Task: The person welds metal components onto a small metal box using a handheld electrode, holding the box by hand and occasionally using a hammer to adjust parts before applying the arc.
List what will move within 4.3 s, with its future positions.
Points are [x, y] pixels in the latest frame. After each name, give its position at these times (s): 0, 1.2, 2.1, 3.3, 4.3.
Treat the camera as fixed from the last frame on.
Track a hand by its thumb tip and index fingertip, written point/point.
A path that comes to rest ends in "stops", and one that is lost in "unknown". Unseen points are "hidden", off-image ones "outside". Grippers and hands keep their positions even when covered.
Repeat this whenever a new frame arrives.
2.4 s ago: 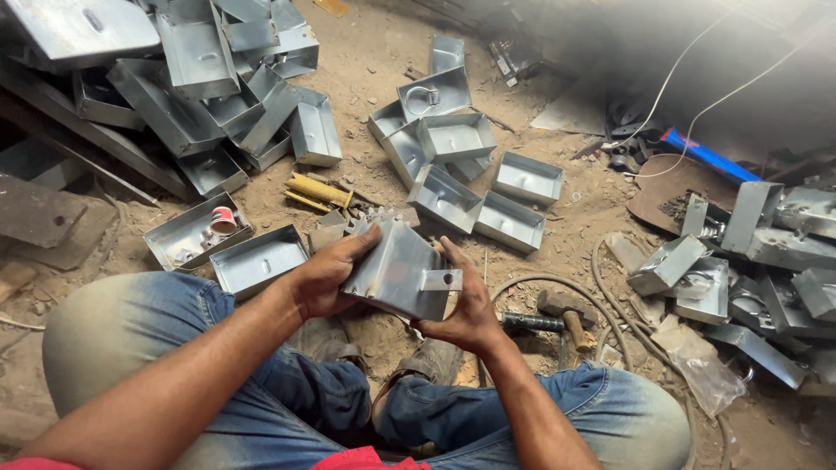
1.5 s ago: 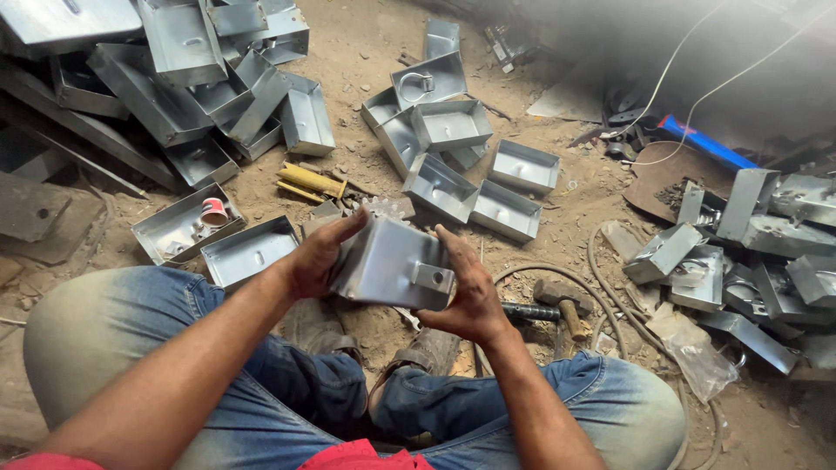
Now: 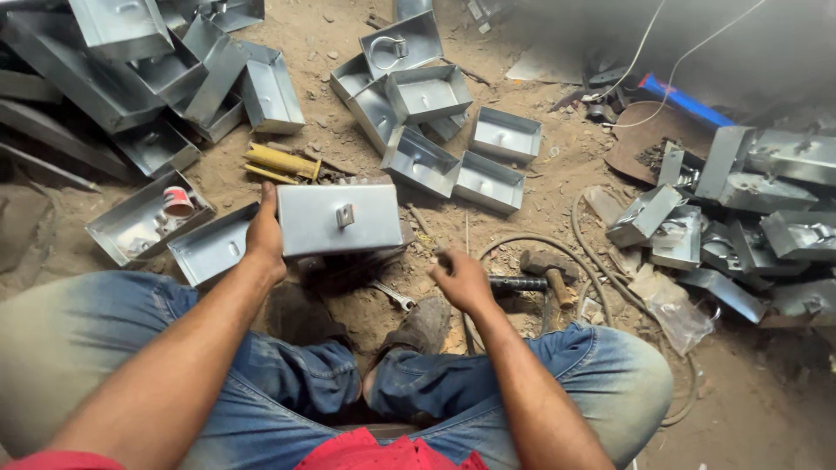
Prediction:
metal box with tab and ring handle: [340, 219] [318, 203] [319, 202] [341, 220] [349, 224]
left hand: [263, 187]/[295, 197] [262, 179]/[286, 188] [277, 183]/[286, 191] [298, 201]/[306, 211] [303, 205]/[304, 213]
right hand: [432, 270]/[439, 256] [587, 440]/[599, 439] [512, 409]/[510, 412] [619, 416]/[615, 419] [441, 292]/[448, 293]

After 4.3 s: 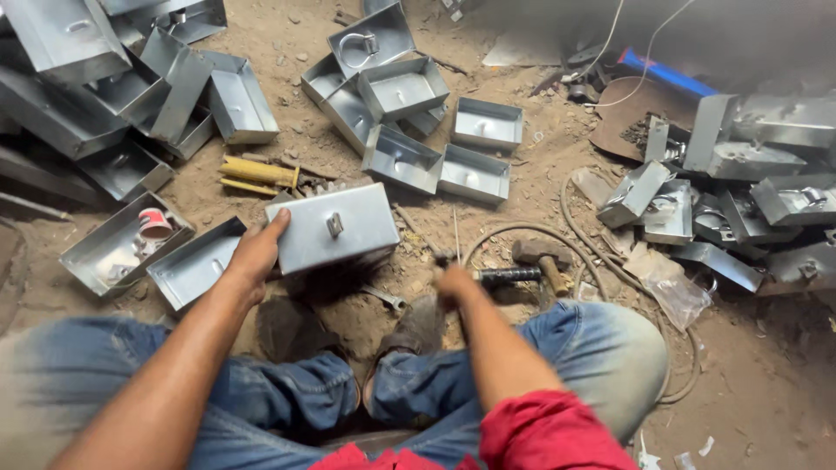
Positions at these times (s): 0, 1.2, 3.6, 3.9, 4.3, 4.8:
metal box with tab and ring handle: [334, 228] [333, 231] hidden hidden [356, 214] [334, 219]
ball-peen hammer with dark metal handle: [449, 265] [452, 282] [378, 235] [388, 229] [407, 229] [358, 244]
right hand: [436, 289]/[443, 289] [458, 295]/[464, 299] [369, 260]/[371, 284] [380, 271]/[377, 262] [423, 261]/[421, 285] [388, 263]/[390, 291]

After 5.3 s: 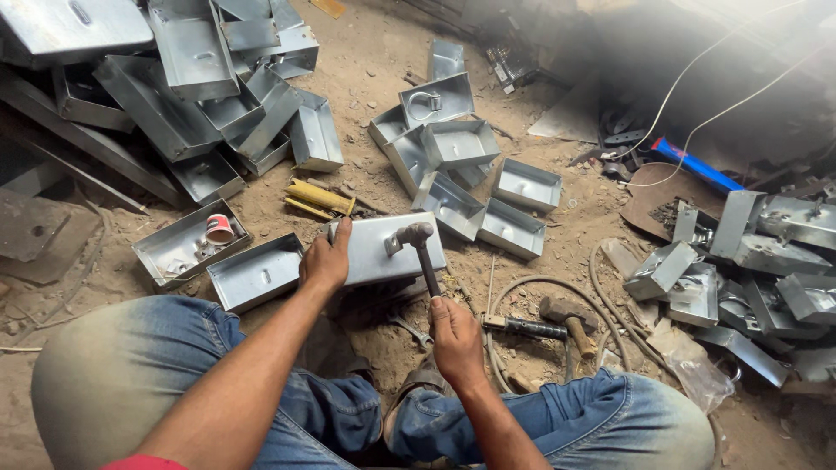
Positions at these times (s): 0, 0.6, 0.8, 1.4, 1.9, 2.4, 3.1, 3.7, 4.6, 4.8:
metal box with tab and ring handle: [387, 249] [388, 249] [388, 249] [385, 246] [390, 251] [420, 244] [444, 285] [430, 275] [451, 273] [457, 271]
ball-peen hammer with dark metal handle: [428, 273] [428, 273] [428, 272] [418, 286] [435, 272] [479, 270] [504, 297] [524, 289] [539, 287] [541, 288]
left hand: [346, 221]/[324, 236] [345, 220]/[324, 236] [345, 220]/[324, 236] [345, 220]/[328, 238] [349, 223]/[333, 238] [411, 226]/[414, 214] [474, 290]/[478, 279] [384, 252]/[380, 212] [413, 256]/[397, 190] [401, 325]/[422, 257]
right hand: [438, 298]/[435, 326] [438, 298]/[435, 329] [437, 298]/[435, 327] [433, 309]/[432, 330] [441, 298]/[434, 326] [451, 293]/[458, 307] [457, 301]/[475, 294] [491, 301]/[497, 293] [517, 295]/[507, 282] [527, 294]/[512, 281]

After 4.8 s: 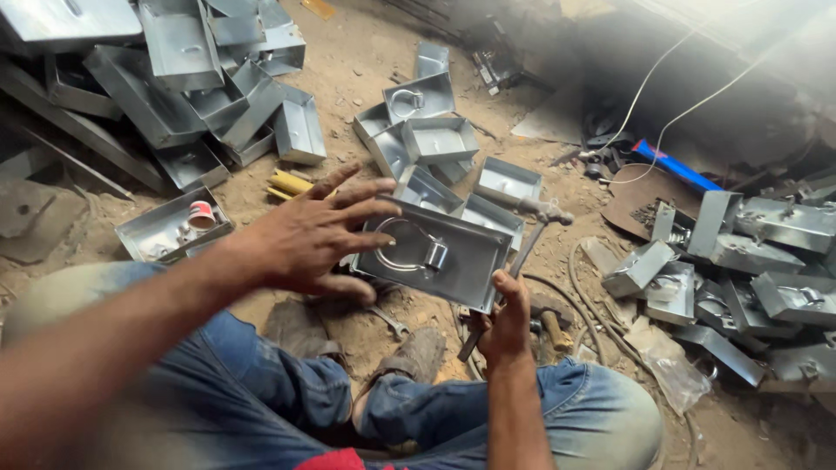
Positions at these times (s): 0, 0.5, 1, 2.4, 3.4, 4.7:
metal box with tab and ring handle: [432, 255] [422, 274] [415, 300] [342, 229] [340, 226] [347, 221]
ball-peen hammer with dark metal handle: [515, 272] [471, 304] [461, 303] [420, 261] [448, 286] [382, 355]
welding electrode holder with rod and cable: [536, 325] [536, 325] [536, 325] [536, 325] [536, 325] [511, 322]
left hand: [369, 302]/[393, 237] [338, 349]/[361, 279] [341, 406]/[340, 316] [284, 179]/[308, 210] [279, 180]/[300, 208] [293, 179]/[316, 207]
right hand: [499, 277]/[488, 265] [489, 274]/[474, 285] [476, 280]/[458, 297] [428, 281]/[417, 305] [440, 296]/[431, 308] [505, 314]/[503, 312]

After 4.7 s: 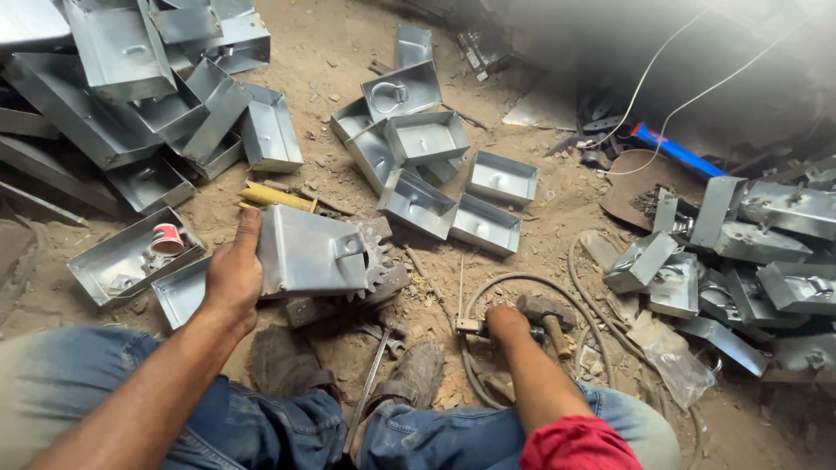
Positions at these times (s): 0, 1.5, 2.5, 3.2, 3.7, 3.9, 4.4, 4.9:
welding electrode holder with rod and cable: [499, 330] [379, 399] [381, 413] [384, 409] [393, 405] [388, 405] [382, 408] [390, 405]
left hand: [246, 212]/[278, 237] [258, 207]/[278, 240] [260, 210]/[281, 239] [259, 207]/[278, 235] [258, 208]/[278, 229] [263, 207]/[282, 239] [258, 207]/[281, 241] [256, 207]/[281, 233]
right hand: [493, 323]/[491, 319] [369, 380]/[394, 353] [366, 389]/[386, 348] [371, 386]/[396, 337] [376, 380]/[405, 360] [375, 382]/[399, 363] [371, 382]/[393, 362] [375, 382]/[399, 355]

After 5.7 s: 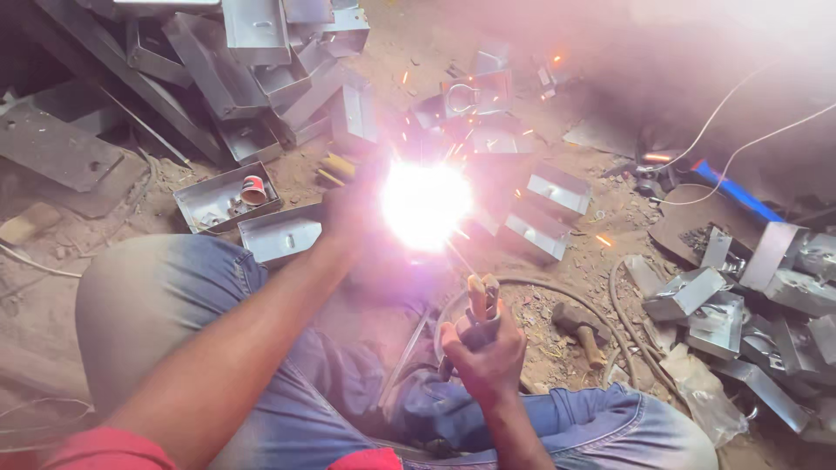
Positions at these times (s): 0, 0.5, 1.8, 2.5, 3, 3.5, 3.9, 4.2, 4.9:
metal box with tab and ring handle: [400, 213] [405, 212] hidden [381, 213] [380, 217] [378, 234] [378, 240] stops
welding electrode holder with rod and cable: [482, 324] [493, 326] [487, 327] [511, 307] [507, 302] [468, 309] [451, 304] [446, 306] [445, 311]
left hand: [391, 171]/[372, 163] [376, 161]/[380, 190] [375, 163]/[388, 183] [337, 166]/[357, 189] [346, 184]/[357, 195] [335, 205]/[359, 224] [334, 209]/[360, 229] [335, 208]/[362, 229] [334, 209]/[352, 229]
right hand: [447, 327]/[473, 297] [465, 327]/[488, 308] [458, 330]/[485, 290] [481, 302]/[494, 306] [479, 298]/[490, 298] [435, 312]/[451, 312] [416, 310]/[432, 308] [415, 314]/[434, 305] [411, 319]/[427, 316]

